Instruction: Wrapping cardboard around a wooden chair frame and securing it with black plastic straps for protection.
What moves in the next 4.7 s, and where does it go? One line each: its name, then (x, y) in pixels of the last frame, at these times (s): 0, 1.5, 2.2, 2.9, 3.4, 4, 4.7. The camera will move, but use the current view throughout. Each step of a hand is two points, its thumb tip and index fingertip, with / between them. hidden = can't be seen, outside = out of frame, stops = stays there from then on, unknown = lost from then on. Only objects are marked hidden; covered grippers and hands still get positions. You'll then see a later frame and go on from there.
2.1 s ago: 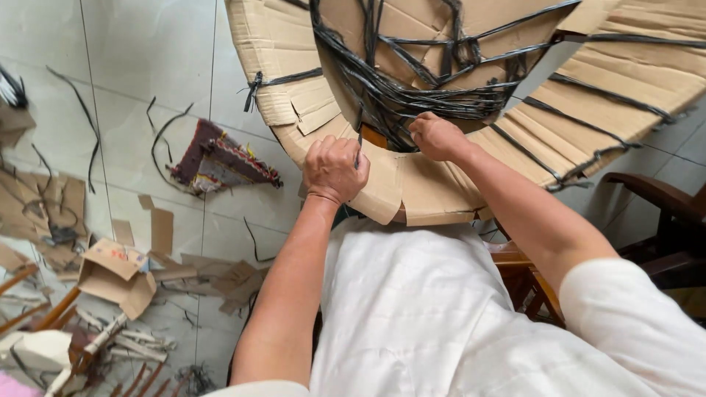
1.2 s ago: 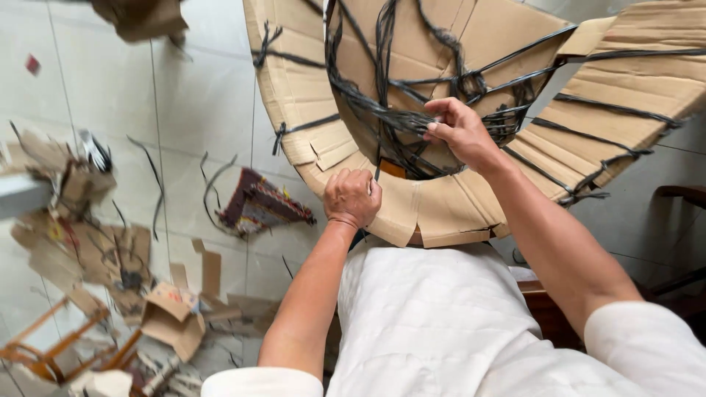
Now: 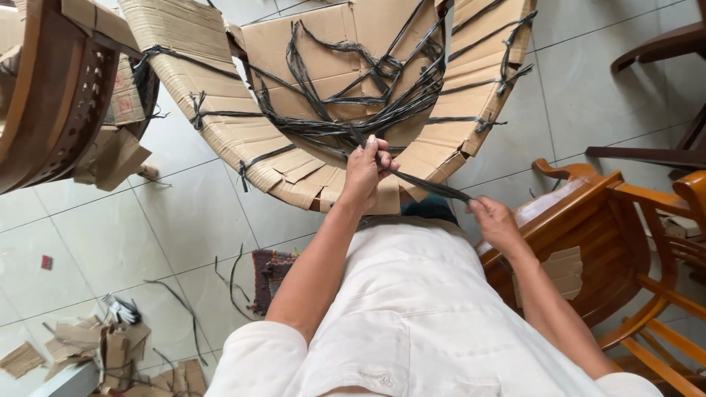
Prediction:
black plastic strap: (428, 185) (491, 227) (405, 146) (412, 148) (454, 159) stops
left hand: (373, 137)/(386, 146) (424, 158)/(409, 162) (413, 142)/(413, 161) (342, 103)/(354, 112) (451, 160)/(449, 161) (452, 176)/(439, 180) (456, 149)/(439, 161)
right hand: (473, 201)/(466, 208) (533, 216)/(527, 216) (457, 191)/(455, 198) (470, 190)/(465, 196) (462, 184)/(457, 191) (463, 161)/(466, 158) (443, 167)/(453, 164)

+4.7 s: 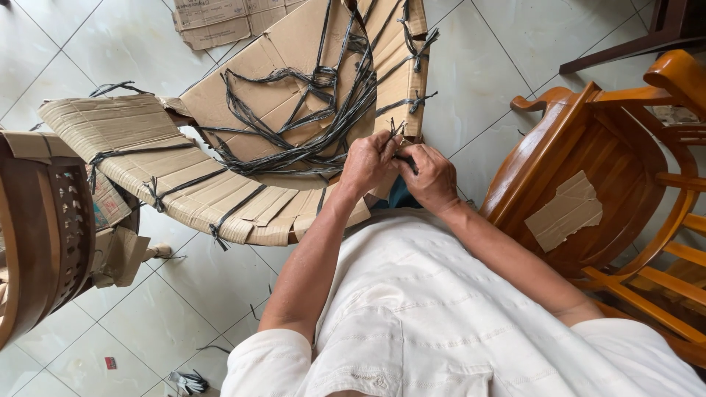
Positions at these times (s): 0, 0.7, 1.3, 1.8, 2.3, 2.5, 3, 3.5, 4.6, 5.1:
black plastic strap: (397, 146) (393, 148) (391, 155) (387, 153) (415, 158) (410, 157) (398, 140) stops
left hand: (399, 137)/(390, 154) (393, 130)/(390, 134) (394, 164)/(387, 163) (379, 162)/(379, 171) (397, 141)/(401, 146) (406, 161)/(407, 150) (403, 155)/(404, 152) (402, 142)/(402, 145) (398, 157)/(393, 125) (396, 155)/(392, 123)
right hand: (393, 160)/(401, 154) (394, 165)/(394, 164) (394, 158)/(392, 160) (413, 153)/(412, 153) (437, 160)/(436, 171) (427, 157)/(426, 165) (405, 141)/(396, 144) (409, 145)/(400, 145) (407, 142)/(407, 141) (401, 149)/(397, 145)

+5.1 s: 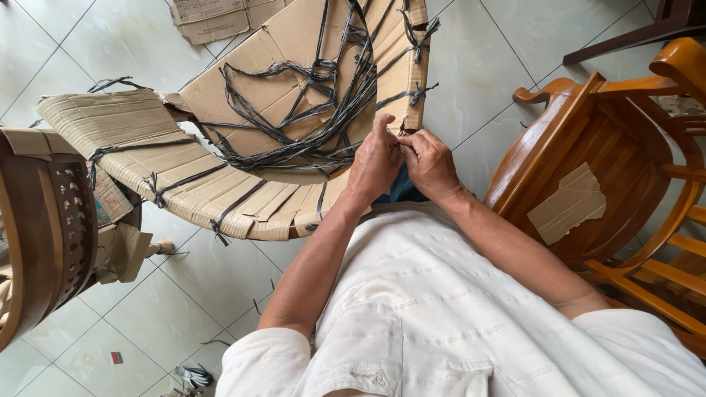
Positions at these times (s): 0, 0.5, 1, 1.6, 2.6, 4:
left hand: (396, 150)/(392, 118) (392, 149)/(393, 146) (397, 152)/(397, 146) (379, 155)/(379, 153) (293, 190)/(287, 192) (269, 197)/(267, 201)
right hand: (402, 144)/(398, 140) (402, 144)/(397, 147) (402, 143)/(399, 147) (412, 145)/(413, 150) (465, 184)/(461, 188) (354, 159)/(356, 159)

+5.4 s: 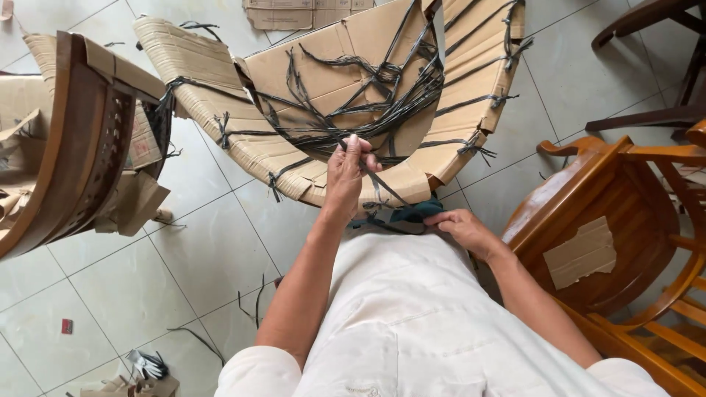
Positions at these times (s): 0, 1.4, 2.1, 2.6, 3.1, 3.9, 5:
black plastic strap: (388, 190) (408, 179) (487, 209) (426, 144) (422, 132) (515, 103) (490, 113)
left hand: (352, 137)/(370, 148) (360, 134)/(381, 135) (429, 154)/(420, 165) (428, 130)/(424, 144) (411, 107)/(418, 112) (501, 114)/(502, 110) (484, 103)/(474, 122)
right hand: (439, 226)/(424, 222) (431, 190)/(422, 194) (545, 168)/(539, 165) (484, 167)/(481, 171) (474, 165)/(473, 170) (520, 117)/(525, 128) (498, 114)/(499, 101)

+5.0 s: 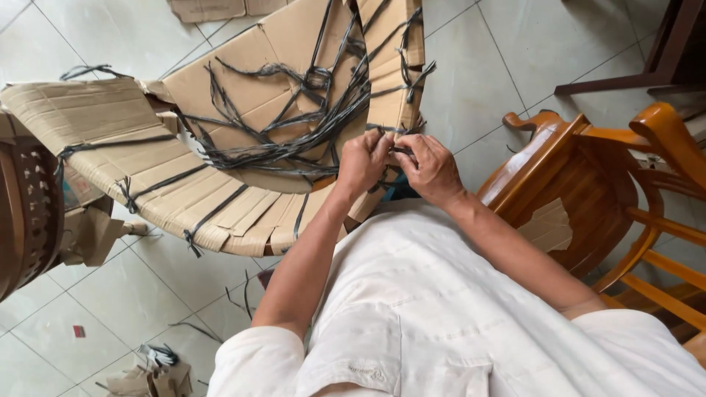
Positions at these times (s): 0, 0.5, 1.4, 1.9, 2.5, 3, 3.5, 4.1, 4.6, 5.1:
black plastic strap: (394, 149) (385, 155) (400, 156) (412, 159) (400, 143) (398, 140) (400, 138) (397, 142) (400, 147) (402, 147)
left hand: (390, 136)/(384, 153) (383, 133)/(382, 127) (374, 160)/(376, 163) (406, 152)/(408, 153) (403, 153)/(403, 150) (399, 143)/(396, 145) (396, 160)/(395, 130) (396, 157)/(393, 130) (395, 152)/(395, 150) (406, 159)/(404, 151)
right hand: (397, 154)/(396, 142) (389, 161)/(389, 163) (427, 157)/(426, 164) (424, 161)/(424, 171) (410, 145)/(398, 141) (399, 154)/(400, 150) (406, 145)/(406, 146) (403, 151)/(399, 145) (406, 149)/(401, 150) (407, 146)/(403, 148)

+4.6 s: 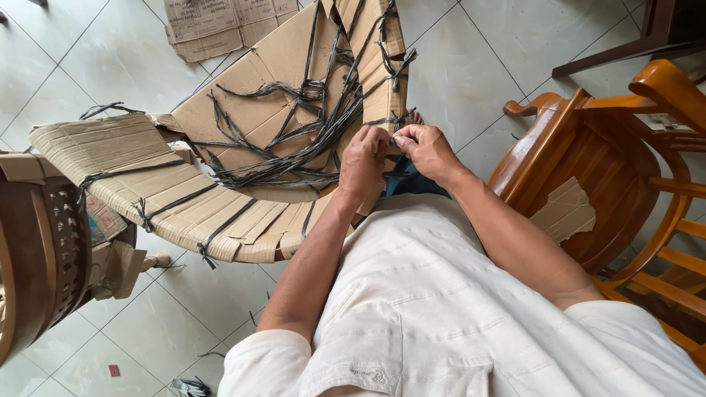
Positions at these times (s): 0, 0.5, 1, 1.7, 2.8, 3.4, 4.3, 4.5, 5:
left hand: (386, 142)/(385, 139) (397, 147)/(394, 139) (392, 148)/(386, 147) (319, 210)/(313, 214) (299, 213)/(299, 220) (302, 214)/(300, 220) (281, 218)/(287, 219) (243, 209)/(243, 211) (241, 216)/(238, 222)
right hand: (396, 138)/(392, 140) (398, 135)/(395, 139) (396, 134)/(396, 137) (478, 211)/(478, 217) (413, 186)/(411, 184) (472, 222)/(474, 222) (408, 247)/(414, 243) (401, 250)/(412, 247) (286, 289)/(293, 294)

